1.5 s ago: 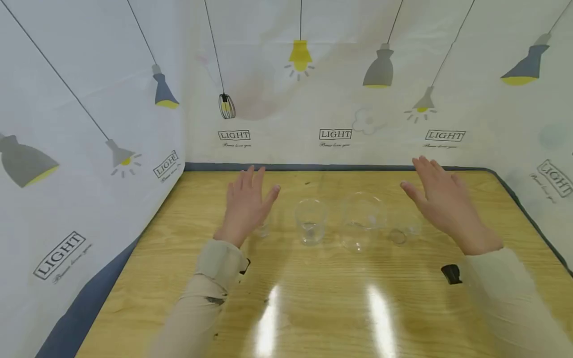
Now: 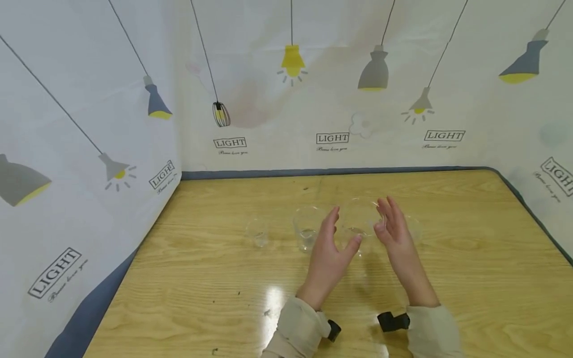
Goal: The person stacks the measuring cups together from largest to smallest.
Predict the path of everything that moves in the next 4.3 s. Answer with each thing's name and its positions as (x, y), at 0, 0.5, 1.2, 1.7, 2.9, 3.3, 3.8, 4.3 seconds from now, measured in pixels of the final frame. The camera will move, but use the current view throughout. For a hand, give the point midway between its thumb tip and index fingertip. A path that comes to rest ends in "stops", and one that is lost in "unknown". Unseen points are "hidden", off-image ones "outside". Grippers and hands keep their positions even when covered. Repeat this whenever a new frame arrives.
largest clear measuring cup: (362, 225) (362, 225) (355, 232) (351, 236) (345, 245) (344, 248) stops
left hand: (347, 218) (345, 220) (340, 221) (336, 223) (333, 233) (333, 237) (335, 241) (334, 243)
right hand: (377, 208) (368, 217) (364, 221) (357, 227) (348, 237) (346, 239) (345, 242) (345, 245)

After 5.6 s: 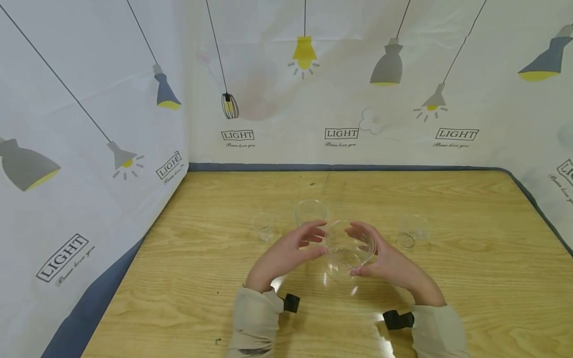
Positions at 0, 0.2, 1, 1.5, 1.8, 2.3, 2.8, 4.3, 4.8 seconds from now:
left hand: (326, 232) (323, 229) (299, 210) (301, 210) (303, 210) (307, 212) stops

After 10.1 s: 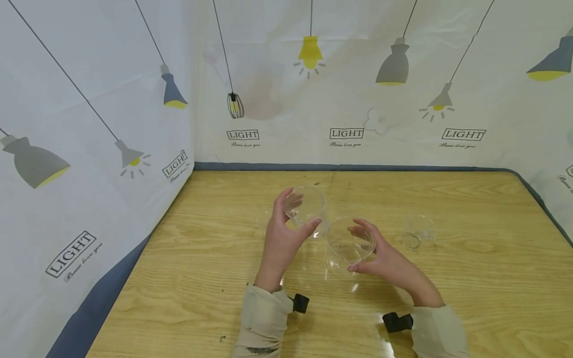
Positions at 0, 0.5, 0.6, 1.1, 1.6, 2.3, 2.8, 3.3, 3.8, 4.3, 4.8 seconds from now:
second-largest clear measuring cup: (306, 212) (305, 210) (305, 209) (309, 209) (314, 210) (323, 210) (326, 211) (329, 213) (334, 216) (336, 217) (340, 220)
left hand: (305, 202) (304, 201) (304, 200) (308, 201) (314, 202) (323, 205) (325, 204) (328, 205) (334, 209) (337, 211) (340, 213)

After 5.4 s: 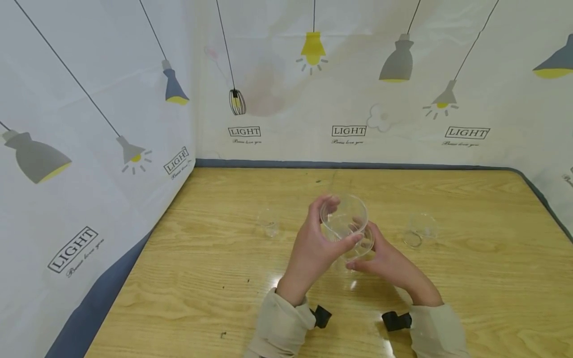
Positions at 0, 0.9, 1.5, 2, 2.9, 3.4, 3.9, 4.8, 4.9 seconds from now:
second-largest clear measuring cup: (344, 221) (345, 225) (347, 227) (346, 228) (348, 231) stops
left hand: (345, 213) (346, 216) (346, 216) (346, 217) (346, 220) (346, 221) (346, 224) stops

